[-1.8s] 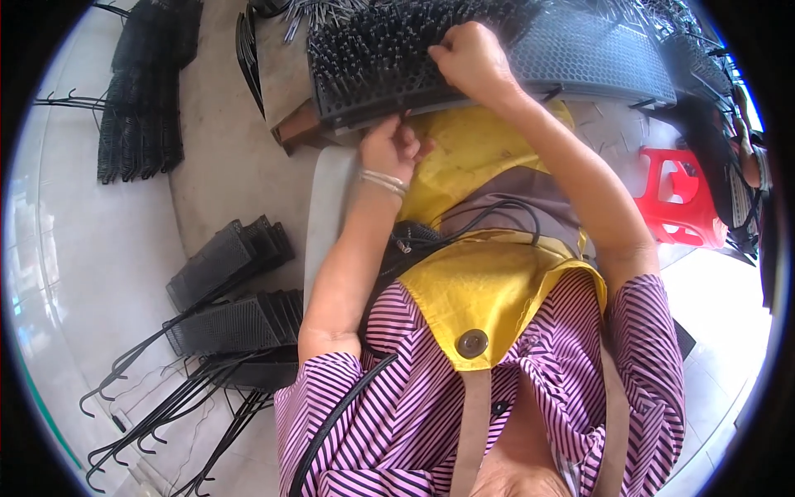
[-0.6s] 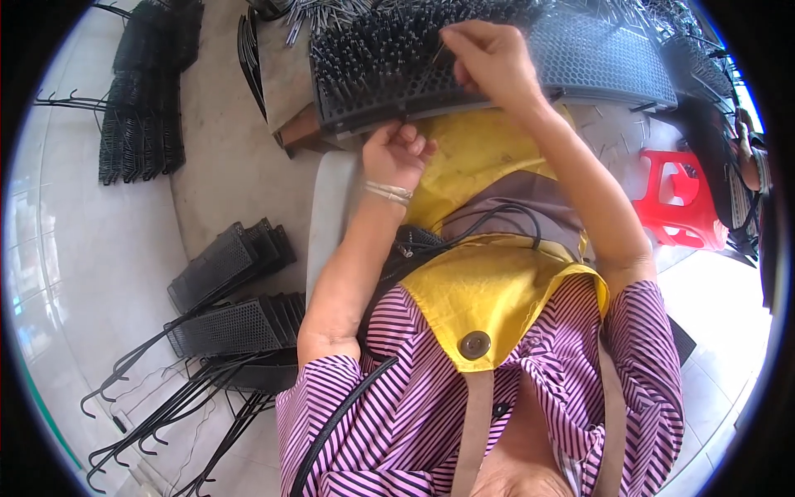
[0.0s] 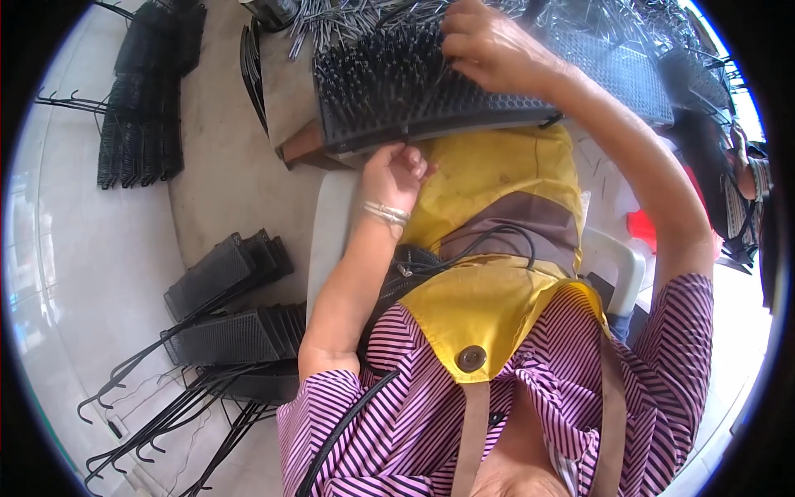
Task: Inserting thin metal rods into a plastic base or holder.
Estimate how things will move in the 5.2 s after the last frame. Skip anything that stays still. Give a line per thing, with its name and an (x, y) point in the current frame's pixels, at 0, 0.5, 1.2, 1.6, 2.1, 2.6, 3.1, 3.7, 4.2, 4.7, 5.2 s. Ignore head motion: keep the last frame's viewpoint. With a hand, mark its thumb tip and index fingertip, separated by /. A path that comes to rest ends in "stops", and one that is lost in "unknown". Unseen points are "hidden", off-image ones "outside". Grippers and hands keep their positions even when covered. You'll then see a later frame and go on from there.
left hand: (398, 145)/(403, 155) (396, 162)/(400, 162) (395, 163)/(398, 167) (396, 157)/(401, 160) (391, 166)/(395, 158) (277, 57)/(279, 48) outside (407, 4)/outside outside outside outside
right hand: (456, 62)/(461, 54) (461, 67)/(457, 58) (465, 81)/(463, 68) (464, 71)/(464, 59) (546, 80)/(545, 65) (541, 191)/(539, 186) (529, 191)/(529, 185) (490, 195)/(499, 193) (487, 196)/(493, 194) (485, 196)/(492, 191) (480, 182)/(488, 172)

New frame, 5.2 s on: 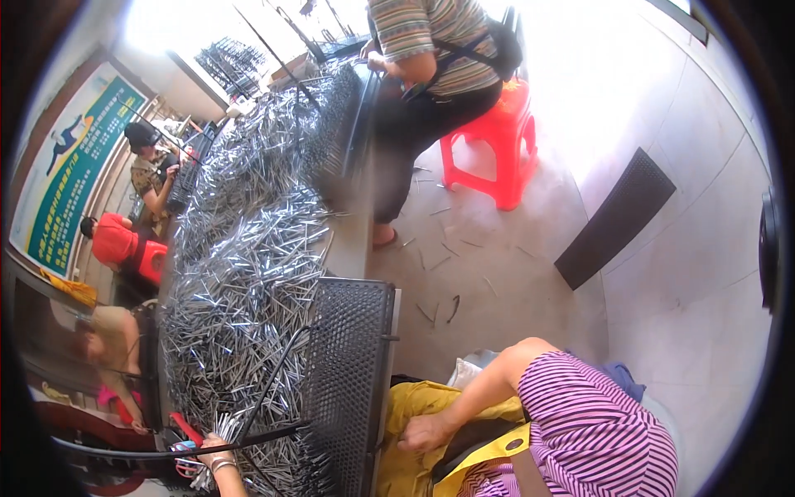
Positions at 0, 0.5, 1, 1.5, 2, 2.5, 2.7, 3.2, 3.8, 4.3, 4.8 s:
bundle of thin metal rods: (222, 439) (186, 447) outside outside outside outside (416, 490) (394, 491) (408, 490) outside outside
thin metal rod: hidden hidden hidden hidden hidden hidden hidden (390, 479) (403, 477) (340, 468) (326, 488)
left hand: (215, 443)/(210, 439) (195, 466)/(182, 458) outside/(203, 490) outside (414, 492)/(398, 480) outside/(418, 483) (443, 483)/(426, 466) (417, 488)/(403, 480) (431, 488)/(416, 480) outside outside/(403, 495)
right hand: (414, 453)/(409, 445) (398, 452)/(393, 436) (370, 458)/(366, 449) outside/(295, 452) outside/(338, 495) outside/(361, 493) (377, 488)/(361, 473) (378, 470)/(377, 469) (384, 463)/(388, 465) (327, 454)/(319, 448) (312, 478)/(306, 475)

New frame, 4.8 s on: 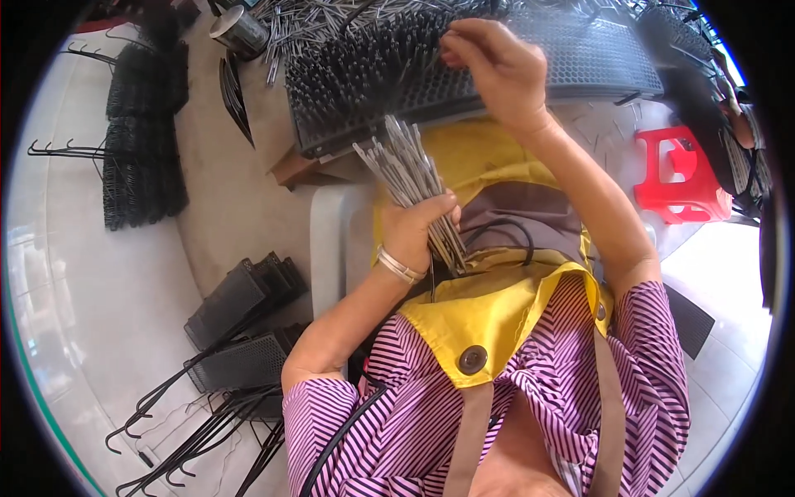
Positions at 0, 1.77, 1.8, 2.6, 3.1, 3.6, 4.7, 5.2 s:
bundle of thin metal rods: (420, 190) (432, 190) (431, 191) (428, 189) (427, 188) (426, 190) (428, 187) (438, 192)
thin metal rod: hidden (448, 147) (447, 147) (443, 148) (452, 89) (423, 64) hidden hidden
left hand: (453, 198)/(443, 185) (464, 204)/(455, 177) (464, 204)/(455, 178) (459, 204)/(452, 176) (459, 202)/(453, 174) (455, 200)/(449, 173) (460, 202)/(455, 176) (470, 206)/(467, 190)
right hand: (451, 40)/(451, 31) (413, 17)/(423, 15) (408, 17)/(419, 15) (425, 95)/(434, 88) (467, 31)/(465, 40) (437, 11)/(442, 18) (432, 98)/(437, 78) (458, 112)/(458, 112)

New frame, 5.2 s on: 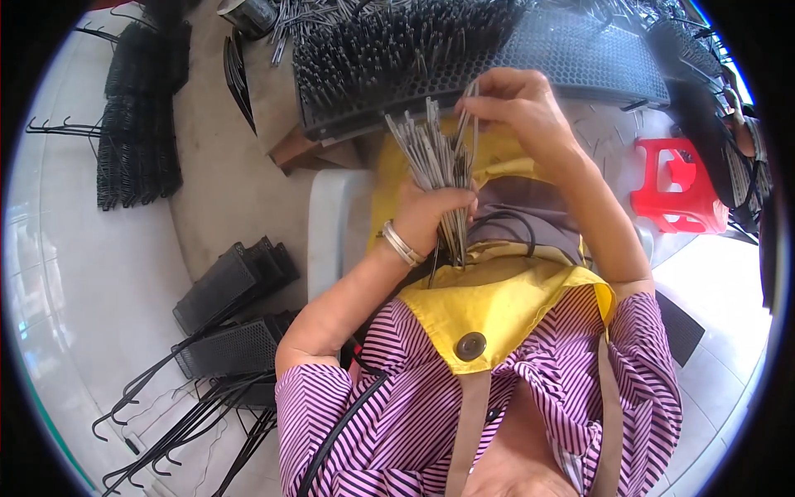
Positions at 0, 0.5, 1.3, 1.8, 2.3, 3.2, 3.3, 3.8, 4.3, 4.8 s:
thin metal rod: (463, 122) (465, 62) (414, 66) (417, 65) hidden hidden hidden hidden hidden hidden
thin metal rod: hidden (439, 122) (434, 123) (439, 123) (446, 121) (453, 61) (430, 56) hidden hidden hidden
thin metal rod: hidden hidden hidden hidden hidden hidden hidden hidden (436, 129) (468, 98)
left hand: (472, 196)/(470, 180) (462, 192)/(454, 158) (459, 190)/(451, 159) (460, 190)/(454, 160) (466, 195)/(459, 161) (467, 193)/(462, 162) (466, 193)/(462, 163) (466, 193)/(460, 162) (473, 199)/(469, 168) (469, 195)/(464, 162)
right hand: (467, 102)/(467, 102) (503, 38)/(491, 36) (434, 54)/(431, 32) (427, 57)/(425, 44) (450, 100)/(456, 80) (479, 39)/(482, 28) (458, 32)/(463, 22) (410, 63)/(407, 54) (446, 111)/(446, 99) (493, 62)/(492, 59)

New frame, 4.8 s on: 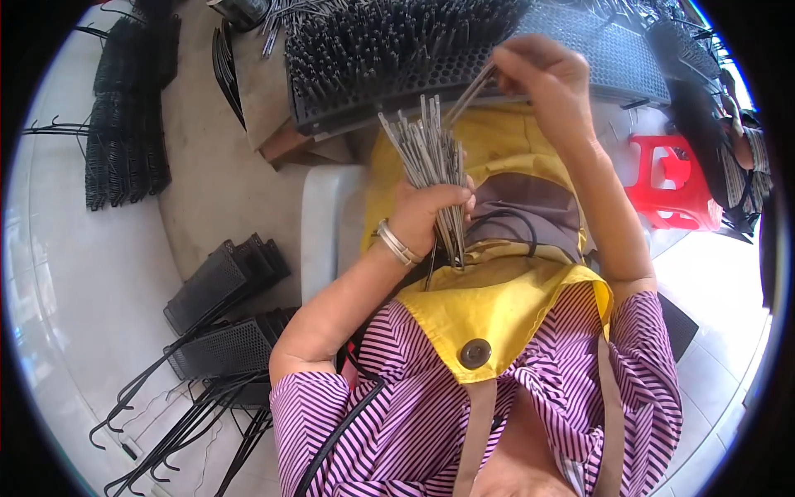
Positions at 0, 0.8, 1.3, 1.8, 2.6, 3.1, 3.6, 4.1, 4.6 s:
thin metal rod: (470, 93) (409, 62) hidden hidden hidden hidden hidden hidden hidden
pair of thin metal rods: hidden hidden hidden (440, 124) (467, 73) (488, 117) (478, 162) (484, 91) (397, 68)
left hand: (468, 193)/(463, 159) (466, 192)/(462, 160) (467, 191)/(463, 158) (473, 198)/(468, 168) (469, 194)/(464, 158) (458, 191)/(452, 158) (462, 193)/(467, 171) (461, 189)/(461, 184) (466, 189)/(466, 187)
right hand: (497, 57)/(495, 54) (428, 33)/(440, 29) (426, 58)/(421, 46) (447, 108)/(450, 95) (513, 33)/(503, 27) (516, 75)/(508, 76) (491, 118)/(486, 117) (508, 63)/(504, 60) (410, 36)/(415, 27)

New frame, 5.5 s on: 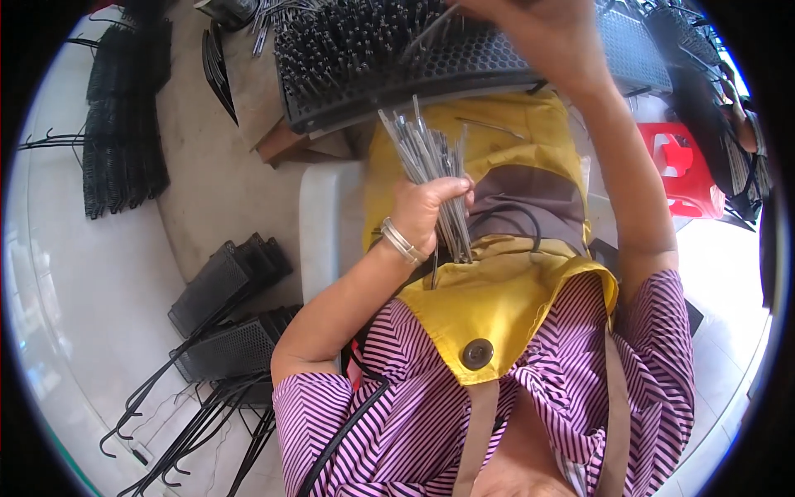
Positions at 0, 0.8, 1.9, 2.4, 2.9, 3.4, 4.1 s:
pair of thin metal rods: (431, 30) (463, 29) hidden hidden hidden hidden hidden
thin metal rod: (491, 127) (491, 127) (479, 126) (511, 133) (504, 74) (439, 44) hidden
left hand: (464, 183)/(465, 179) (469, 190)/(464, 163) (460, 185)/(456, 158) (462, 183)/(458, 159) (467, 180)/(464, 178) (468, 185)/(465, 162) (471, 190)/(472, 173)
right hand: outside (481, 3)/(495, 12) (511, 144)/(509, 136) (541, 142)/(546, 138) (552, 63)/(555, 71) (456, 18)/(478, 17) (479, 125)/(480, 126)

